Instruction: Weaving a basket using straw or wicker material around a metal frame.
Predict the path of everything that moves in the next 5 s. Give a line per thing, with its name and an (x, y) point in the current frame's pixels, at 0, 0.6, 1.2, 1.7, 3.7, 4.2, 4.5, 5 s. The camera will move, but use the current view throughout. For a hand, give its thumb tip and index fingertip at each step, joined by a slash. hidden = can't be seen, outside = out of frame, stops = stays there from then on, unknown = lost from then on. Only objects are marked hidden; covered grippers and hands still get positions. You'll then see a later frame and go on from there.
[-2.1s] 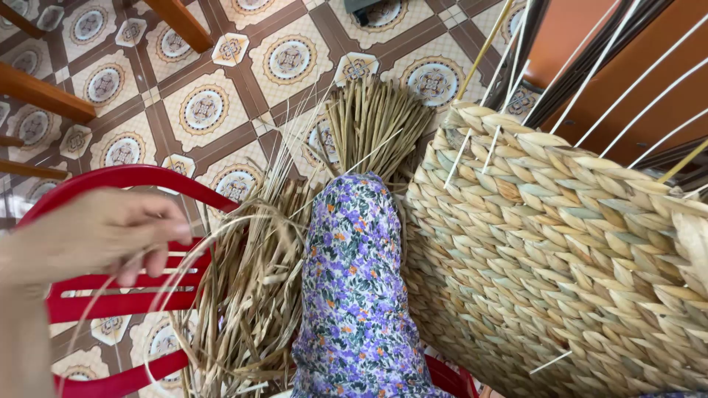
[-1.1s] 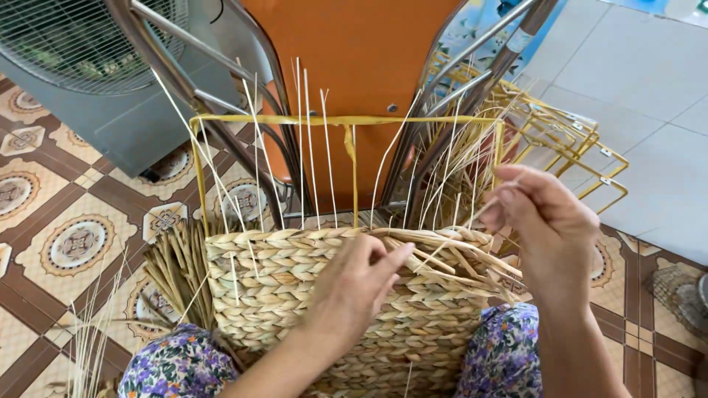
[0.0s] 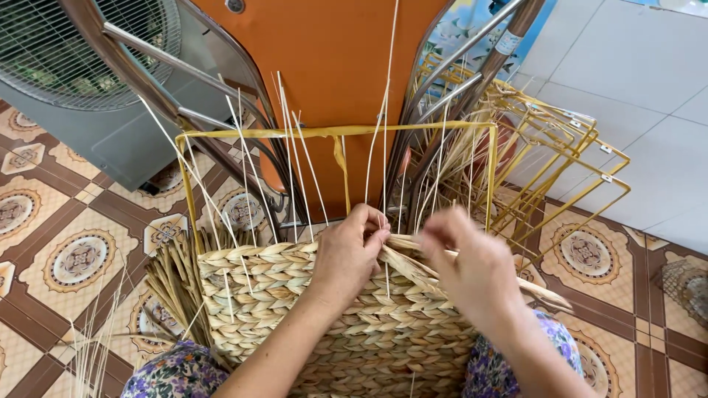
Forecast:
long thin pale reed: (386, 149) (386, 176) (389, 162) hidden hidden hidden hidden (390, 142)
thin pale reed: hidden hidden hidden hidden hidden outside outside (385, 319)
bunch of tan weaving straws: (426, 265) (444, 241) (458, 259) (424, 252) hidden hidden hidden (421, 272)
left hand: (389, 232)/(383, 229) (402, 245)/(402, 248) (391, 247)/(392, 245) (395, 235)/(395, 245) (152, 356)/(154, 347) outside (40, 397)/(54, 393) (298, 248)/(300, 227)
right hand: (413, 242)/(427, 231) (437, 236)/(417, 224) (424, 222)/(419, 210) (443, 244)/(436, 235) unknown

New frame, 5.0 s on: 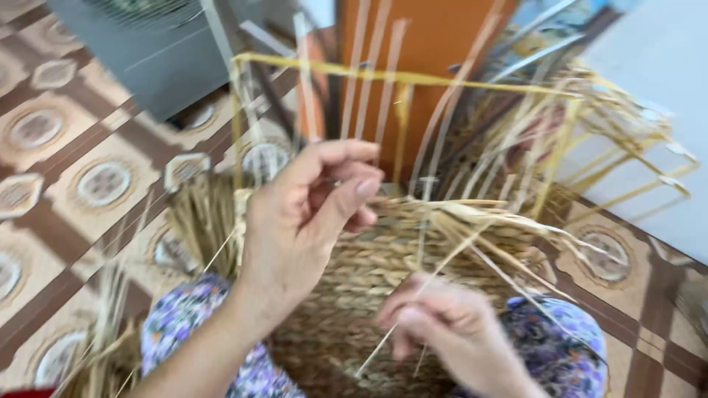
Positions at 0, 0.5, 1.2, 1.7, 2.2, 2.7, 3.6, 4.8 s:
thin pale reed: (426, 282) (545, 185) (463, 146) (457, 136) (438, 142) (461, 151) (508, 168) (469, 129)
bunch of tan weaving straws: (498, 232) (500, 254) (483, 253) (493, 232) (518, 189) (532, 227) (498, 239) (545, 216)
left hand: (371, 191)/(375, 171) (443, 246)/(455, 233) (449, 204)/(446, 192) (454, 215)/(449, 210) (451, 212)/(440, 213) (460, 211)/(461, 221) (478, 214)/(474, 219) (469, 216)/(455, 222)
right hand: (408, 310)/(395, 316) (555, 164)/(546, 151) (482, 197)/(487, 179) (490, 248)/(480, 224) (480, 225)/(476, 206) (495, 245)/(480, 231) (508, 239)/(513, 232) (519, 237)/(515, 216)

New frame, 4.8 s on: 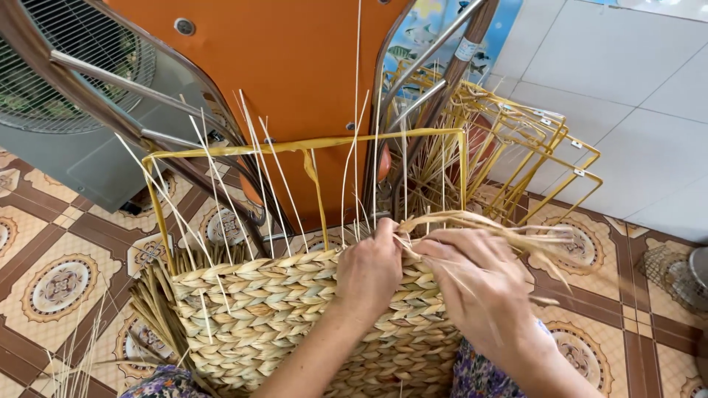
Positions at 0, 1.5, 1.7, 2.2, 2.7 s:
bunch of tan weaving straws: (454, 227) (442, 255) (445, 255) (454, 245) (447, 222)
left hand: (402, 237)/(393, 244) (414, 241)/(408, 225) (415, 235)/(400, 221) (430, 246)/(424, 252) (413, 238)/(411, 237)
right hand: (433, 253)/(426, 234) (402, 298)/(428, 264) (424, 285)/(425, 261) (460, 243)/(441, 238) (446, 236)/(451, 217)

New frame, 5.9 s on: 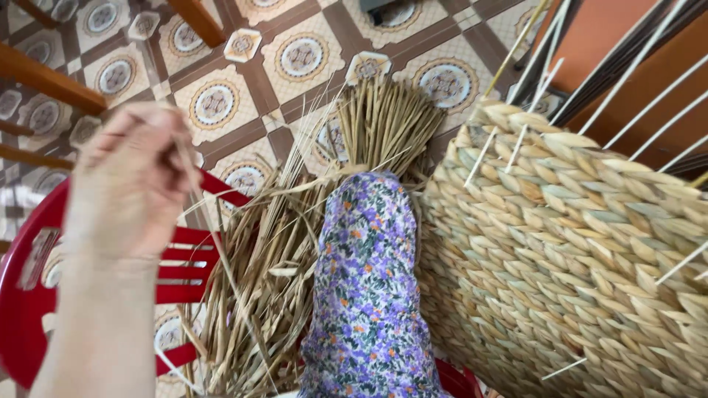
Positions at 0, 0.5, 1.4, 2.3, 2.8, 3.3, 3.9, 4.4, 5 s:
thin pale reed: (216, 238) (561, 163) outside outside outside outside outside outside outside
left hand: (167, 114)/(166, 125) (594, 120)/(597, 119) (651, 341)/(680, 365) outside outside outside outside outside outside

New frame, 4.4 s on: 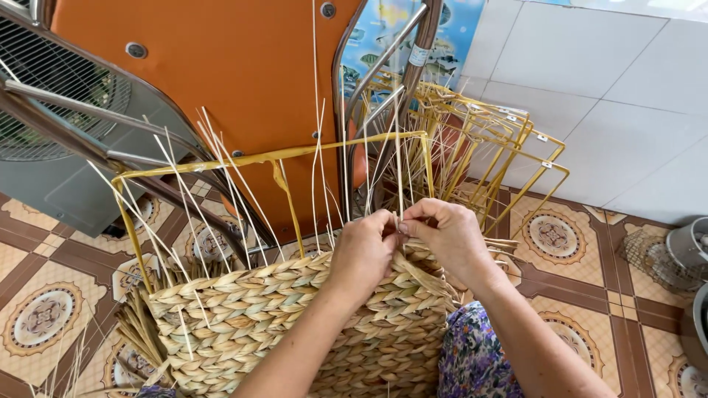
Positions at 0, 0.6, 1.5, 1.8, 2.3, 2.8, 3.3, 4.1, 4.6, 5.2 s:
thin pale reed: (399, 182) (394, 176) (389, 178) (375, 181) (377, 184) (403, 178) (377, 189) stops
bunch of tan weaving straws: (431, 263) (434, 243) (441, 224) (437, 250) (444, 257) (445, 249) (454, 222) (448, 231) (463, 234) (441, 228)
left hand: (404, 232)/(405, 229) (407, 225)/(403, 219) (412, 232)/(408, 230) (414, 234)/(413, 239) (423, 223)/(429, 226) (426, 224)/(427, 229) (435, 233)/(428, 241) (424, 220)/(423, 230) (449, 246)/(442, 214) (447, 220)/(446, 221)
right hand: (403, 226)/(404, 218) (439, 257)/(429, 247) (471, 193)/(464, 196) (467, 212)/(457, 212) (454, 244)/(459, 246) (448, 271)/(468, 255) (470, 209)/(476, 201) (441, 211)/(435, 193) (456, 227)/(457, 224) (458, 234)/(451, 228)

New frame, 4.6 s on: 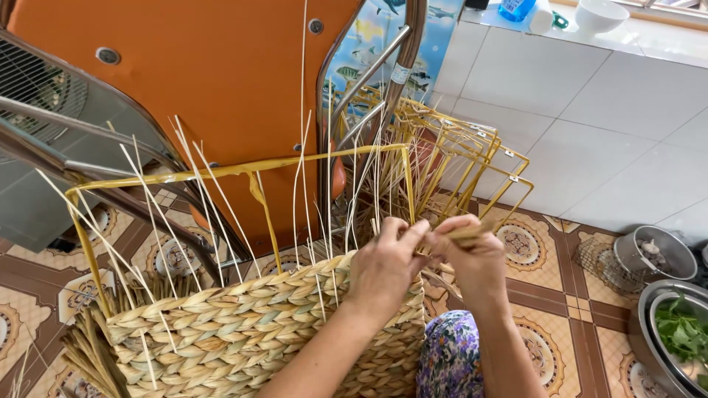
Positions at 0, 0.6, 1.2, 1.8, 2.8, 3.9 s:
bunch of tan weaving straws: (440, 243) (419, 238) (428, 237) (413, 231) (391, 246) (404, 255)
left hand: (427, 256)/(420, 225) (426, 231)/(424, 231) (394, 231)/(393, 226) (408, 229)/(397, 232) (393, 290)/(391, 282) (412, 256)/(393, 245)
right hand: (434, 237)/(435, 234) (435, 244)/(429, 238) (421, 253)/(409, 238) (413, 265)/(404, 259) (403, 241)/(400, 222) (411, 236)/(405, 229)

